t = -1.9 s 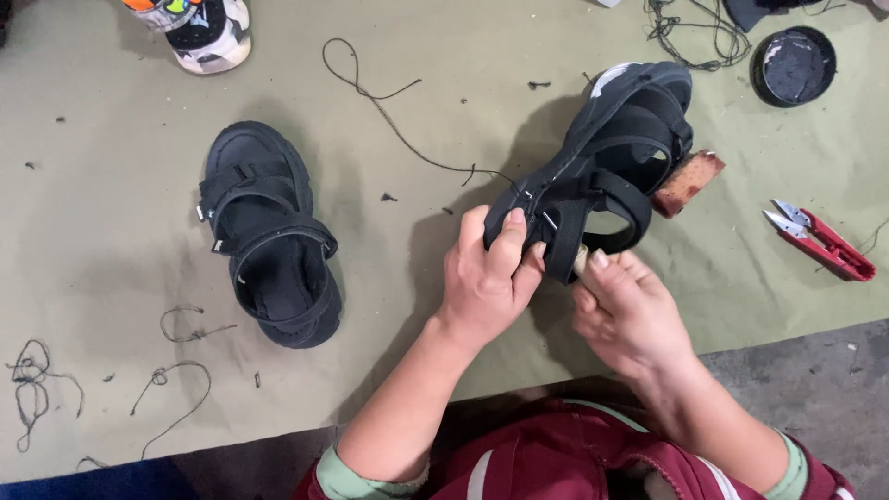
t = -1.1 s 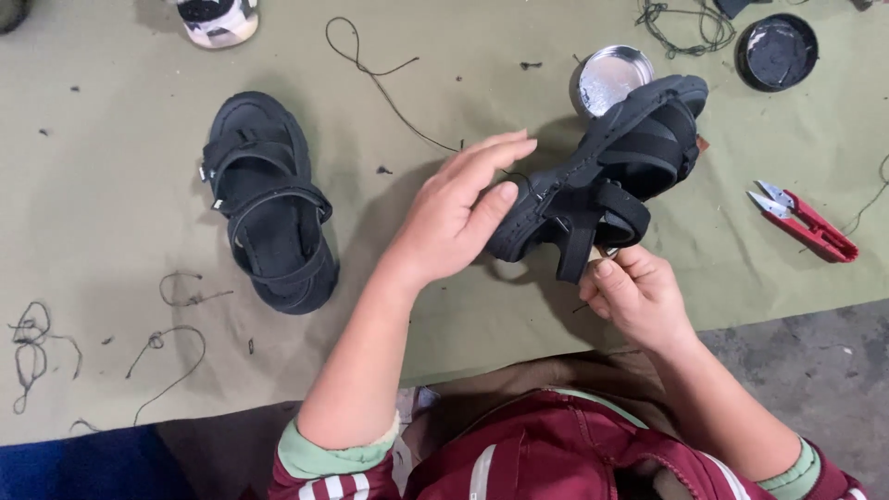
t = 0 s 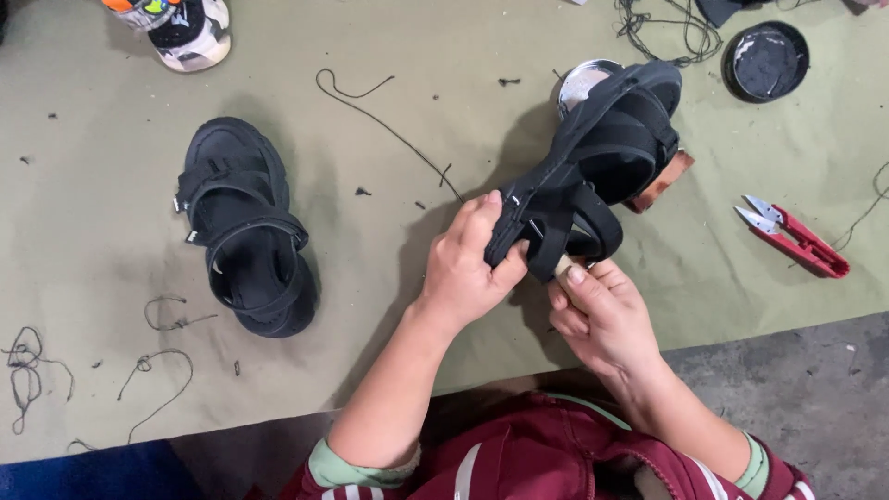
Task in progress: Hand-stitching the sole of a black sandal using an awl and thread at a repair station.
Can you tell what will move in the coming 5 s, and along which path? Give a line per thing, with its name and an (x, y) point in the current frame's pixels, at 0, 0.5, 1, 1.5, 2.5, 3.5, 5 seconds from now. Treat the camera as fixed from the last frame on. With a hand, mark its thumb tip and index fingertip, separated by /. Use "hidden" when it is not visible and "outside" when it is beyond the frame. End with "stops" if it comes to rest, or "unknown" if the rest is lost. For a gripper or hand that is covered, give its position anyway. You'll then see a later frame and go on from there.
black sandal: (590, 164) (570, 228) (569, 226) (553, 231) (532, 224) (539, 223) (551, 235)
wooden-handled awl: (564, 268) (577, 310) (576, 313) (571, 318) (543, 301) (545, 307) hidden
long black stitching thread: (389, 128) (389, 128) (407, 136) (411, 139) (408, 148) (403, 331) (379, 325)
left hand: (523, 246)/(500, 200) (481, 267)/(494, 239) (475, 280)/(482, 283) (465, 284)/(468, 290) (468, 262)/(464, 264) (425, 397)/(394, 397) (481, 302)/(471, 302)
right hand: (570, 271)/(571, 269) (574, 319)/(572, 308) (572, 326)/(572, 306) (562, 336)/(563, 298) (548, 316)/(543, 288) (551, 321)/(552, 285) (534, 322)/(539, 315)

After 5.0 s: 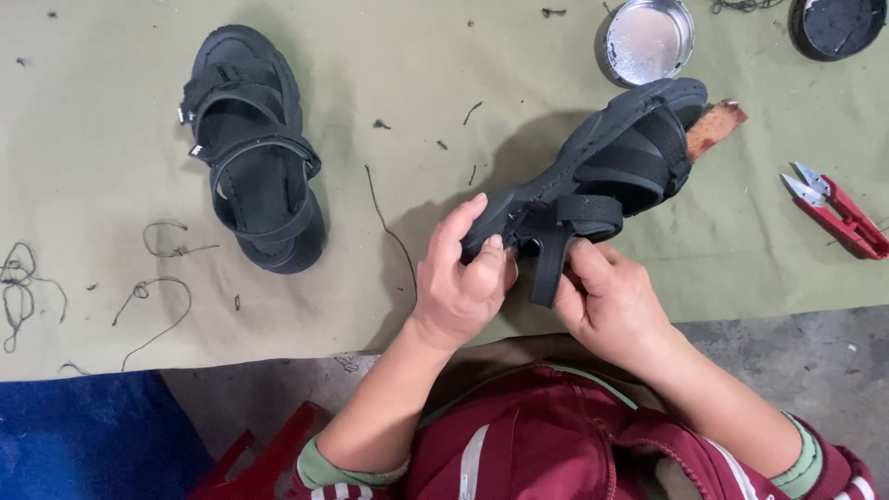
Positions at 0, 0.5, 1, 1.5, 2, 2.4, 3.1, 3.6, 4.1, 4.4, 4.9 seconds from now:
black sandal: (586, 178) (585, 173) (590, 174) (590, 177) (556, 148) (562, 157) (591, 164) (610, 105) (597, 115) (587, 116) (574, 146)
wooden-handled awl: hidden hidden (576, 269) (584, 265) (759, 216) (748, 206) stops
long black stitching thread: (408, 261) (408, 261) (408, 261) (408, 261) (408, 261) (408, 261) (384, 223) (381, 213) (354, 207) (349, 221) (343, 227)
left hand: (504, 244)/(494, 241) (498, 234)/(487, 231) (505, 236)/(482, 182) (495, 229)/(473, 179) (489, 221)/(452, 174) (489, 235)/(455, 183) (512, 224)/(489, 172) (514, 160)/(507, 92) (505, 159)/(495, 93) (502, 166)/(488, 97) (490, 171)/(482, 116)
right hand: (555, 274)/(560, 268) (555, 267)/(551, 275) (576, 286)/(582, 254) (595, 287)/(598, 249) (756, 231)/(765, 207) (565, 250)/(567, 240) (558, 246)/(562, 255) (582, 178)/(587, 166) (569, 206)/(558, 208) (538, 254)/(545, 247) (564, 215)/(562, 210)

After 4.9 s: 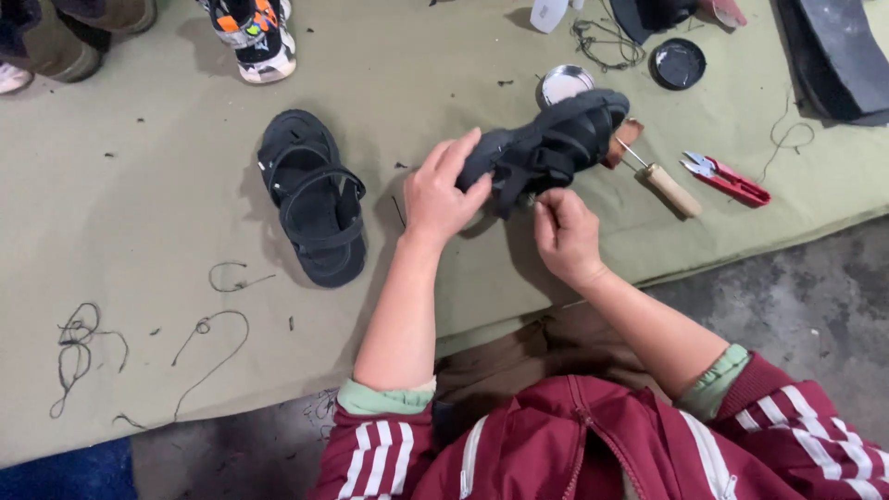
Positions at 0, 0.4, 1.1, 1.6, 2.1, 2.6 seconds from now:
black sandal: (542, 150) (548, 151) (547, 128) (537, 122) (532, 119) (536, 106)
long black stitching thread: (400, 215) (398, 210) (539, 146) (530, 144) (561, 118) (551, 113)
left hand: (488, 180)/(480, 138) (501, 182)/(488, 144) (494, 165)/(482, 129) (487, 163)/(472, 129) (485, 160)/(467, 128) (477, 156)/(460, 126)
right hand: (544, 206)/(542, 203) (537, 223)/(534, 217) (583, 219)/(577, 232) (580, 229)/(590, 247) (654, 227)/(657, 246) (683, 227)/(682, 248)

